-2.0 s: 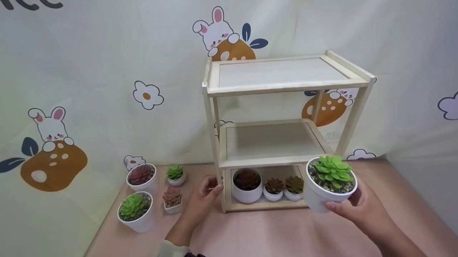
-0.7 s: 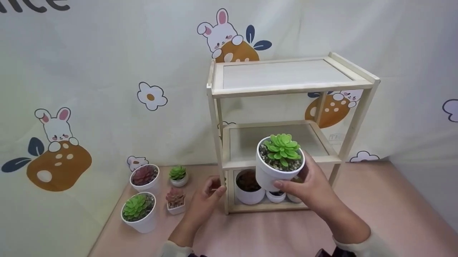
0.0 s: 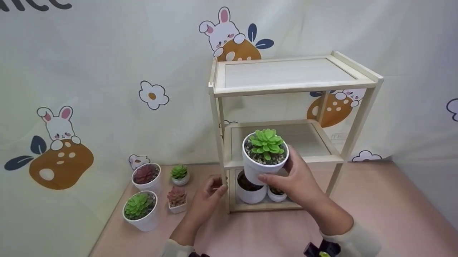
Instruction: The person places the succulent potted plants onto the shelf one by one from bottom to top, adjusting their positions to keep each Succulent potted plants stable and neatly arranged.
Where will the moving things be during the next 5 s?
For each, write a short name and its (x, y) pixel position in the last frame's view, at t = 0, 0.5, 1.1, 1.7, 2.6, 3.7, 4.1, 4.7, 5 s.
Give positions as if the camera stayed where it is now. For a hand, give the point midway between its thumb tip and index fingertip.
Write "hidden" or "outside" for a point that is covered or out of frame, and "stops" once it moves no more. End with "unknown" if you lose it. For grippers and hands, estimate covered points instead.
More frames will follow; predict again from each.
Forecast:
green succulent in tall round white pot: (264, 156) (257, 153) (253, 148) (252, 145) (247, 139) (244, 134) stops
right hand: (264, 160) (257, 158) (253, 154) (255, 151) (256, 151) (254, 153) (253, 153) (254, 154) (260, 157)

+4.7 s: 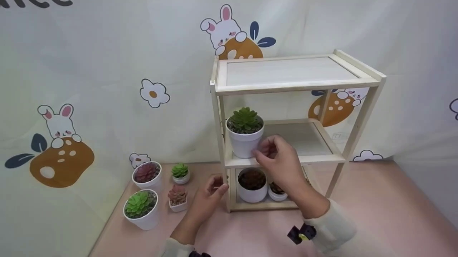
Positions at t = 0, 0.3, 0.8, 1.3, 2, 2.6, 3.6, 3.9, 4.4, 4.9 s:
left hand: (225, 183) (226, 183) (225, 183) (225, 184) (225, 183) (225, 183) (225, 183) (225, 183) (225, 182) (212, 180)
right hand: (255, 153) (262, 156) (284, 164) (315, 163) (346, 169) (339, 172) (331, 179) stops

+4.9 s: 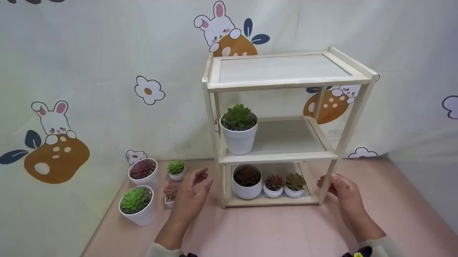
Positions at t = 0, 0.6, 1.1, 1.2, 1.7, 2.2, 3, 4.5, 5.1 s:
pink succulent in small square white pot: (170, 194) (170, 194) (173, 192) (172, 193) (173, 193) (174, 194) (181, 192) (195, 189) (202, 188)
left hand: (207, 177) (177, 184) (169, 191) (170, 193) (174, 197) (174, 197) (180, 195) (194, 193) (201, 191)

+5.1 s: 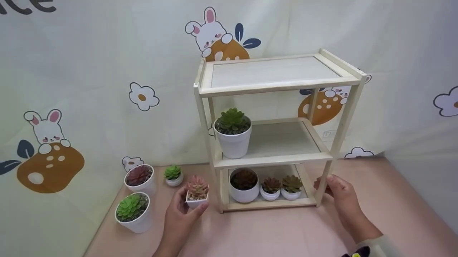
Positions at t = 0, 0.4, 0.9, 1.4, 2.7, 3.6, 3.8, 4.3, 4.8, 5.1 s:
pink succulent in small square white pot: (198, 193) (201, 194) (212, 195) (223, 191) (253, 166) (264, 157) (266, 155) (267, 152) (268, 149) (268, 147)
left hand: (197, 196) (201, 198) (210, 199) (223, 193) (248, 173) (259, 164) (261, 161) (261, 158) (262, 156) (262, 154)

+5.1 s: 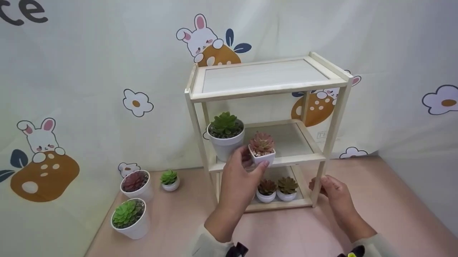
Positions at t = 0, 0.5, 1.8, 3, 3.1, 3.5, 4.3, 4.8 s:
left hand: (256, 156) (256, 155) (257, 156) (260, 161) (260, 162) (260, 162) (255, 167) (241, 173)

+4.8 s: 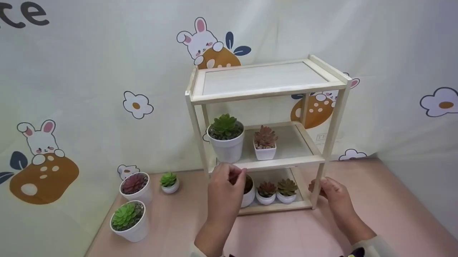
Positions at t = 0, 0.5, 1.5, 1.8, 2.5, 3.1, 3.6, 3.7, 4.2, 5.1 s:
left hand: (241, 175) (222, 179) (183, 183) (174, 184) (148, 198) (126, 212) (124, 218) (123, 219) (127, 222) (130, 223)

